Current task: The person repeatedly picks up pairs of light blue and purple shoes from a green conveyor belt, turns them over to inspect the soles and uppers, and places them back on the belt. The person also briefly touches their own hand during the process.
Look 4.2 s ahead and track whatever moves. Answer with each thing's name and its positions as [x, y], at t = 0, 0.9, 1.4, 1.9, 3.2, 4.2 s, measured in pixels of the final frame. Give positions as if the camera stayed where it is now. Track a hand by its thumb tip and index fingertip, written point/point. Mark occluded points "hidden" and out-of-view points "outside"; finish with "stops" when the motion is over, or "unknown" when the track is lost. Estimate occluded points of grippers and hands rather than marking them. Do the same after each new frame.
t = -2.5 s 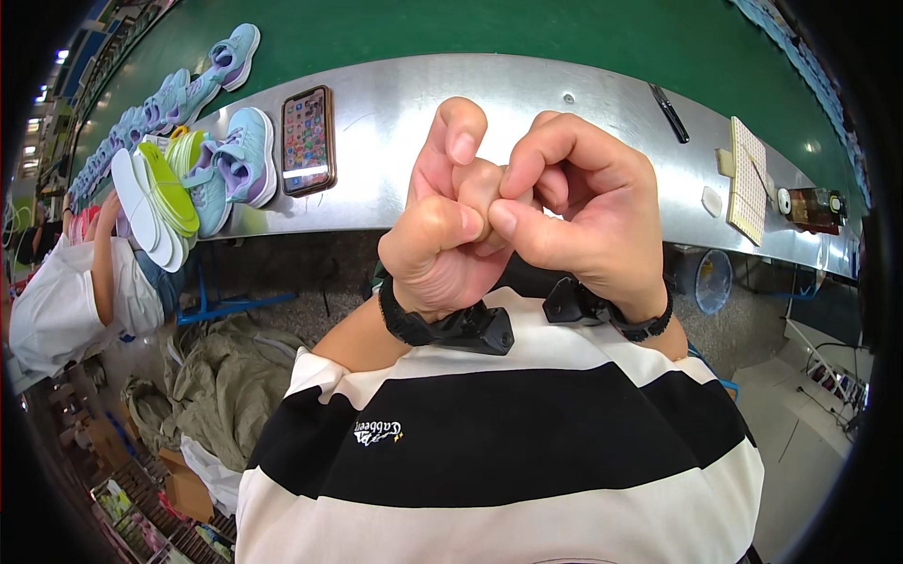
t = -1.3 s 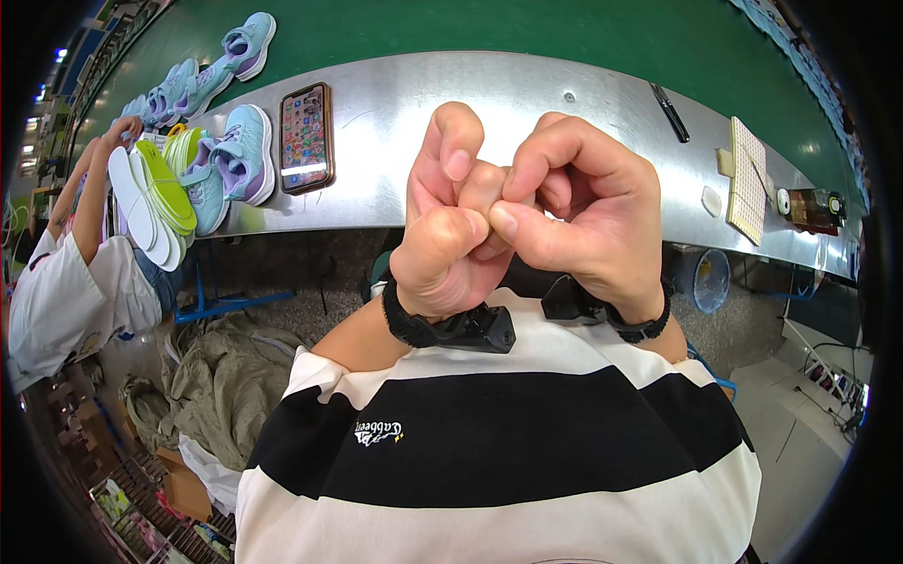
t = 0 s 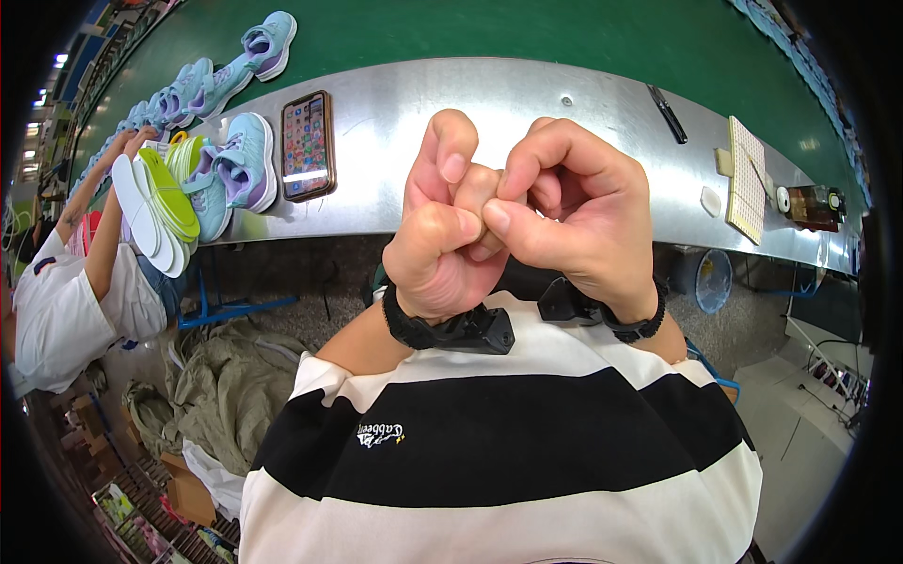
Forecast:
light blue and purple sneaker: [269, 45] [269, 45] [269, 45] [269, 45] [269, 45] [572, 130]
light blue and purple sneaker: [226, 85] [226, 85] [226, 85] [226, 85] [293, 47] [459, 163]
left hand: [457, 216]/[448, 167] [447, 166]/[452, 125] [409, 116]/[441, 88] [394, 98]/[455, 48] [292, 54]/[290, 15] [428, 185]/[426, 150]
right hand: [490, 218]/[511, 198] [488, 198]/[500, 157] [431, 199]/[441, 129] [433, 213]/[437, 118] [579, 165]/[576, 132] [568, 181]/[566, 156]

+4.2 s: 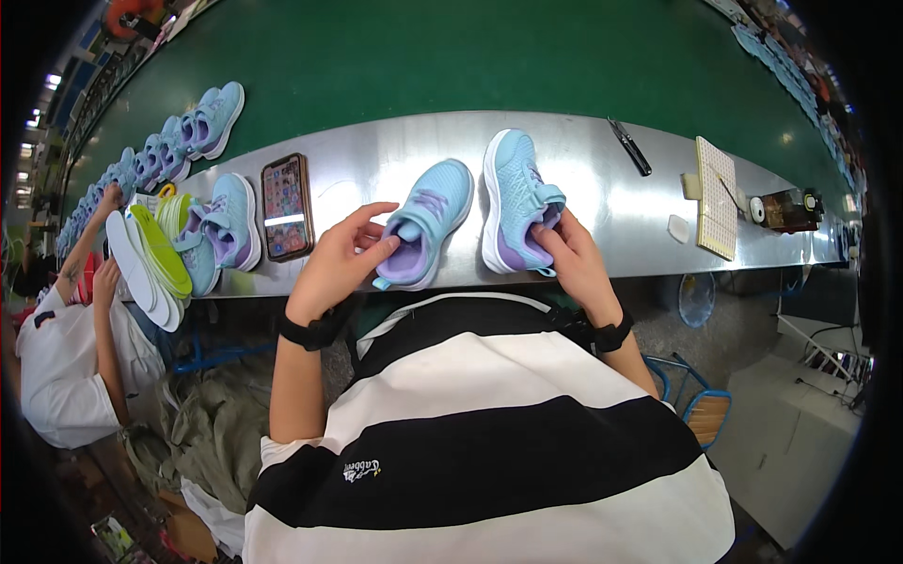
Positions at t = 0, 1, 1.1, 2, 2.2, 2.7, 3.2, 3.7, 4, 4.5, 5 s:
light blue and purple sneaker: [518, 200] [532, 175] [530, 164] [499, 151] [498, 141] [514, 176] outside outside outside hidden hidden
light blue and purple sneaker: [426, 223] [423, 189] [411, 182] [426, 154] [420, 142] [464, 167] outside outside outside hidden hidden
light blue and purple sneaker: [219, 120] [219, 120] [219, 120] [219, 120] [219, 120] [219, 120] [219, 120] [276, 51] [496, 197] [510, 179] [498, 191]
light blue and purple sneaker: [195, 130] [195, 130] [195, 130] [195, 130] [195, 130] [195, 130] [195, 130] [246, 102] [439, 196] [436, 192] [422, 204]
left hand: [399, 245]/[396, 210] [377, 231]/[377, 188] [394, 236]/[372, 187] [383, 173]/[419, 158] [381, 166]/[418, 150] [430, 189]/[438, 166] [255, 151]/[240, 134] [287, 125]/[273, 104] [410, 227]/[379, 190] [409, 229]/[409, 194] [416, 257]/[406, 198]
right hand: [532, 229]/[530, 203] [543, 214]/[516, 173] [544, 218]/[544, 156] [542, 149]/[500, 145] [539, 147]/[493, 141] [502, 202]/[494, 202] outside [539, 87]/[530, 59] [507, 218]/[524, 187] [521, 221]/[502, 193] [508, 242]/[514, 168]

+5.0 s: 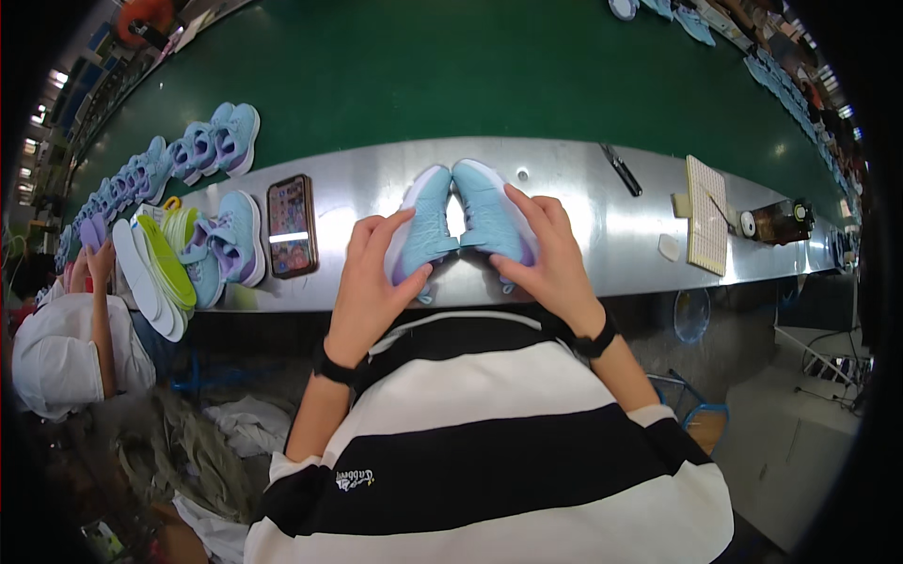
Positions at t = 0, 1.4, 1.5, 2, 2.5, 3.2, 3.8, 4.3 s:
light blue and purple sneaker: [492, 214] [503, 217] [502, 216] [468, 210] [468, 210] [468, 210] [483, 196] outside
light blue and purple sneaker: [422, 226] [422, 227] [420, 226] [423, 230] [412, 243] [403, 253] [435, 196] outside
left hand: [416, 276]/[407, 220] [405, 230]/[401, 186] [402, 230]/[400, 185] [419, 232]/[404, 197] [412, 255]/[384, 210] [363, 234]/[399, 210] [416, 238]/[409, 205] [367, 257]/[372, 251]
right hand: [503, 262]/[509, 192] [529, 220]/[523, 181] [530, 223]/[522, 182] [481, 199]/[492, 161] [456, 189]/[468, 181] [561, 100]/[558, 88] [477, 224]/[469, 219] outside

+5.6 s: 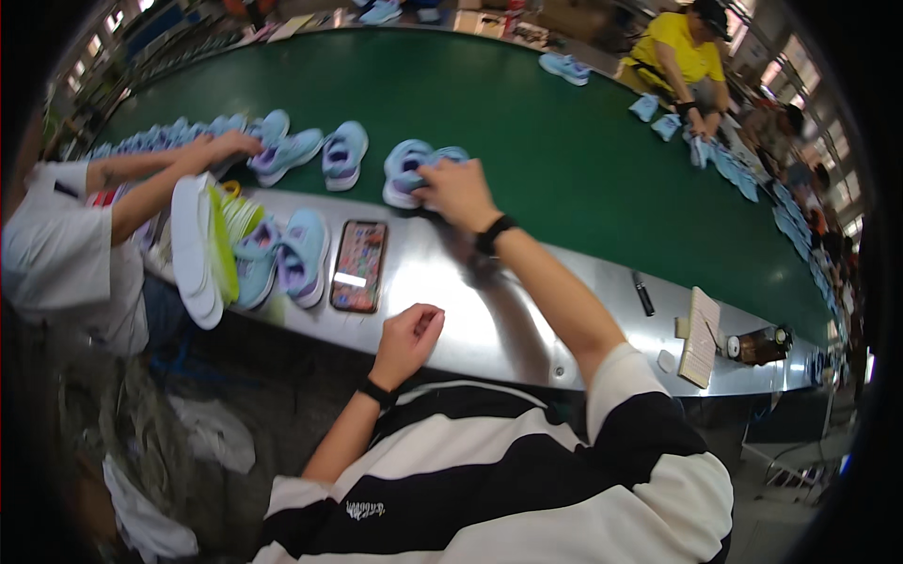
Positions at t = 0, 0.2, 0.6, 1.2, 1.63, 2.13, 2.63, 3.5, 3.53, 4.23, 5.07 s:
light blue and purple sneaker: [446, 168] [512, 262] [528, 305] [557, 296] [543, 313] [552, 278] [543, 299] [660, 126] [662, 117] [646, 104] hidden
light blue and purple sneaker: [406, 172] [463, 263] [481, 304] [484, 289] [477, 309] [488, 273] [488, 291] [634, 111] [636, 101] [620, 90] hidden
light blue and purple sneaker: [343, 155] [343, 155] [343, 155] [343, 155] [343, 155] [343, 155] [343, 155] [343, 155] [343, 155] [343, 155] [535, 300]
light blue and purple sneaker: [286, 155] [286, 155] [286, 155] [286, 155] [286, 155] [286, 155] [286, 155] [286, 155] [286, 155] [365, 151] [510, 293]
left hand: [440, 318]/[438, 315] [444, 308]/[423, 283] [461, 326]/[453, 305] [454, 313]/[444, 277] [460, 314]/[449, 286] [454, 275]/[478, 270] [463, 310]/[465, 286] [444, 320]/[441, 300] [444, 320]/[441, 300] [398, 161]/[354, 141] [477, 313]/[461, 289]
right hand: [417, 194]/[421, 179] [496, 304]/[499, 281] [541, 331]/[547, 306] [557, 332]/[562, 290] [554, 326]/[561, 290] [579, 277]/[547, 267] [555, 314]/[547, 288] [666, 94]/[686, 108] [674, 80]/[693, 93] [577, 347]/[577, 328] [543, 322]/[555, 297]

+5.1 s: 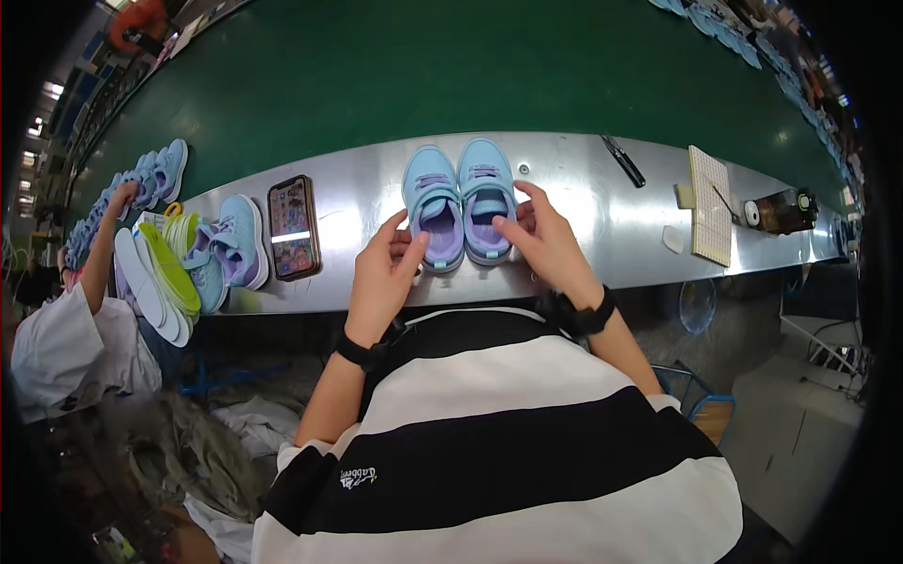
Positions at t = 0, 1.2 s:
left hand: [420, 235]/[401, 213] [405, 224]/[393, 195]
right hand: [502, 224]/[513, 190] [523, 202]/[527, 172]

